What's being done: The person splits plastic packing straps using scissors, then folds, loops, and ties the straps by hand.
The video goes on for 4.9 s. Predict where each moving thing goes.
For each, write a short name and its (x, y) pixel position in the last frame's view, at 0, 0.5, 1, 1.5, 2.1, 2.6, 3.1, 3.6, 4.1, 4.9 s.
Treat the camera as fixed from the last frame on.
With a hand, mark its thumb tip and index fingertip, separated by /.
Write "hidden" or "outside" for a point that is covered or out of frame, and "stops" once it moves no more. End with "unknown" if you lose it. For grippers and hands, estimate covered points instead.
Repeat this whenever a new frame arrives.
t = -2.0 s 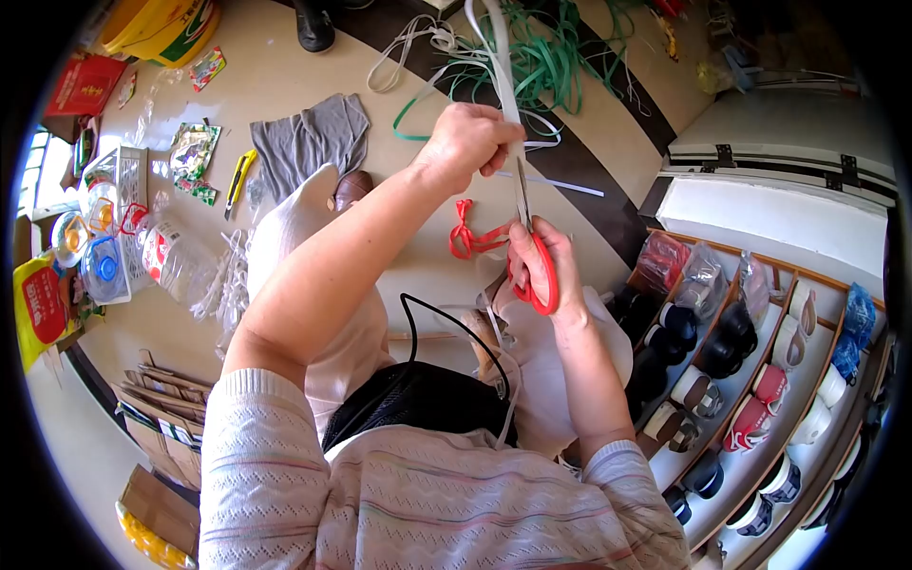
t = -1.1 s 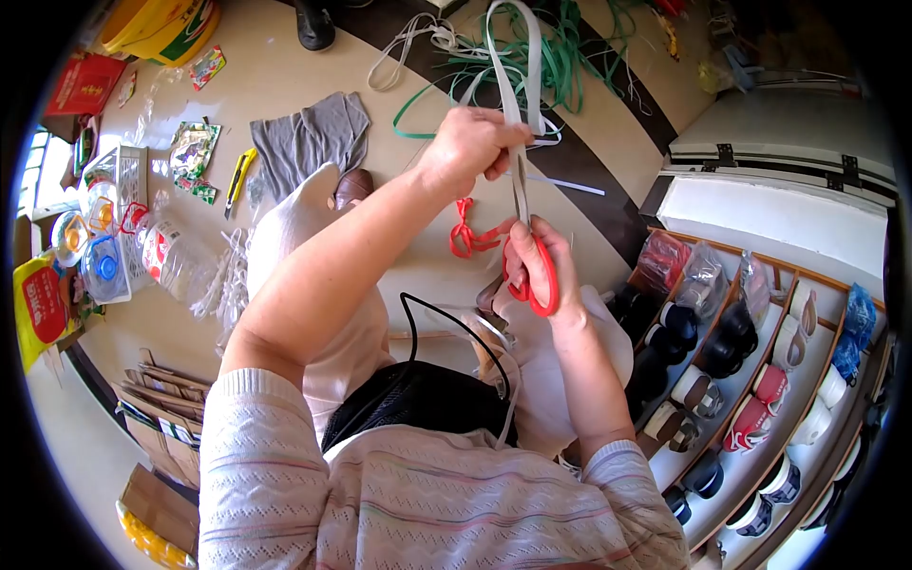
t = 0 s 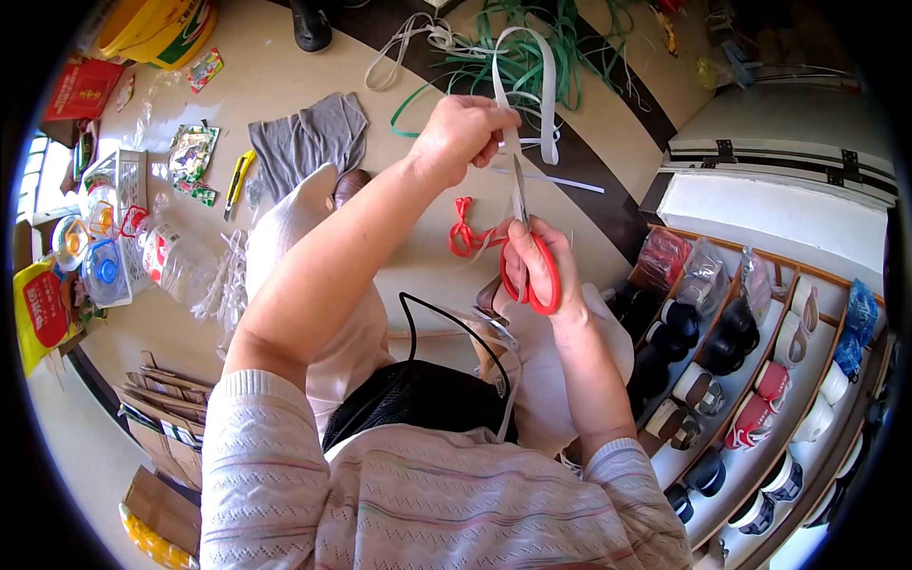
left hand: (515, 118)/(507, 129) (520, 127)/(513, 136) (520, 119)/(515, 129) (523, 125)/(516, 136) (522, 123)/(517, 133) (514, 113)/(507, 122) (527, 133)/(518, 144) (514, 115)/(514, 129) (526, 131)/(519, 146) (524, 121)/(519, 137)

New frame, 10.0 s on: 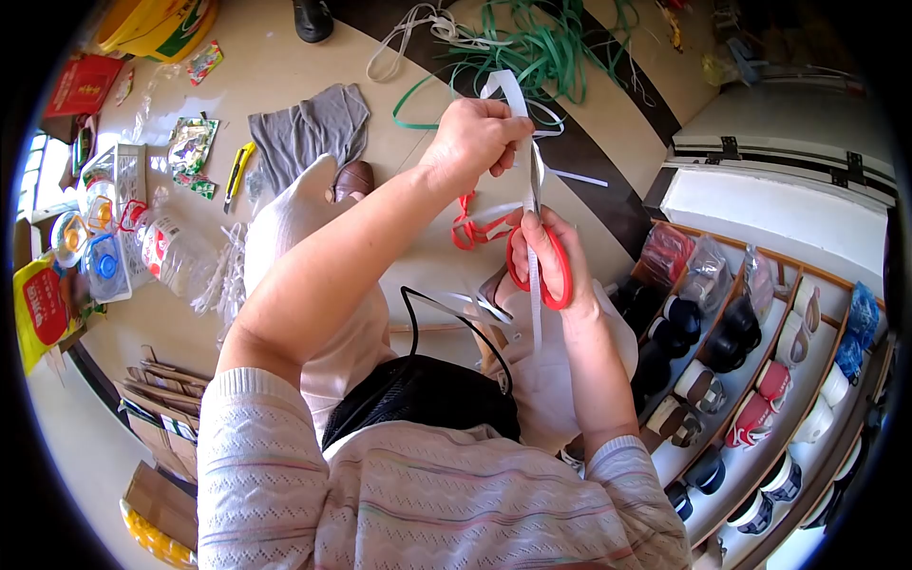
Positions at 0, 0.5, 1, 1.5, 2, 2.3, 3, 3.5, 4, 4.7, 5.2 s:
left hand: (530, 123)/(522, 140) (526, 113)/(517, 128) (523, 113)/(513, 128) (530, 109)/(520, 123) (531, 117)/(522, 128) (531, 119)/(522, 130) (527, 104)/(517, 112) (532, 110)/(522, 120) (530, 115)/(521, 124) stops

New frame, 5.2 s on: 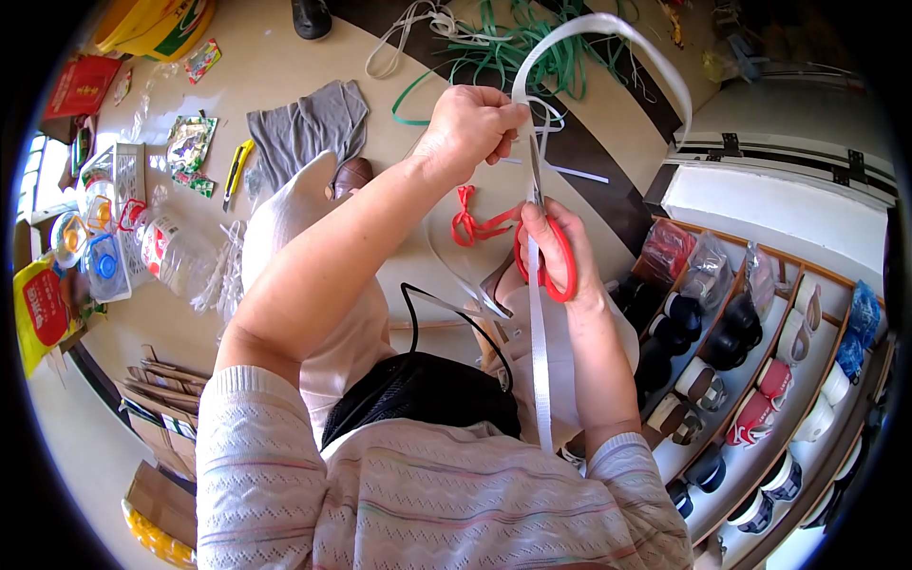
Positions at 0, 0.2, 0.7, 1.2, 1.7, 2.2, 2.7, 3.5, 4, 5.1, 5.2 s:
red-handled scissors: (542, 217) (539, 218) (537, 218) (533, 220) (531, 221) (532, 220) (530, 220) (533, 226) (529, 231) (538, 223) (538, 222)
left hand: (527, 110)/(519, 124) (522, 99)/(512, 111) (531, 110)/(521, 121) (528, 110)/(517, 120) (525, 116)/(516, 129) (527, 121)/(517, 133) (526, 114)/(517, 125) (528, 103)/(523, 108) (521, 104)/(521, 96) (532, 126)/(521, 116) (533, 128)/(523, 120)
right hand: (527, 207)/(516, 220) (523, 212)/(514, 226) (524, 208)/(515, 232) (523, 212)/(506, 224) (519, 209)/(508, 228) (520, 210)/(507, 224) (520, 208)/(510, 232) (519, 220)/(513, 239) (527, 236)/(510, 246) (533, 222)/(520, 229) (535, 219)/(520, 229)

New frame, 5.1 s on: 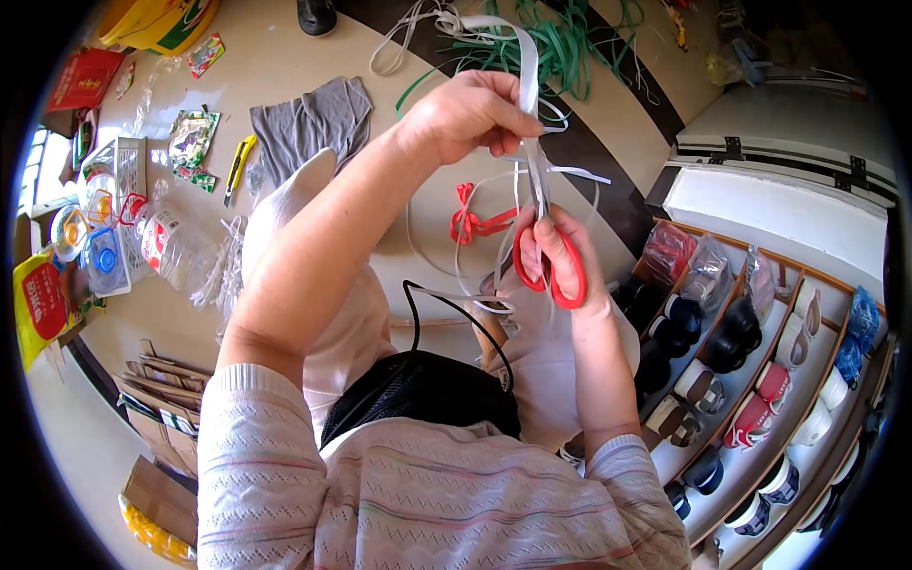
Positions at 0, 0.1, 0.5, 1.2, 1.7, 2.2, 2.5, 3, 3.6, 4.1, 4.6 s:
left hand: (539, 126)/(528, 116) (540, 127)/(530, 120) (542, 111)/(542, 109) (530, 113)/(521, 116) (542, 117)/(529, 121) (532, 105)/(526, 107) (541, 118)/(534, 113) (541, 118)/(538, 113) (540, 120)/(535, 114) stops

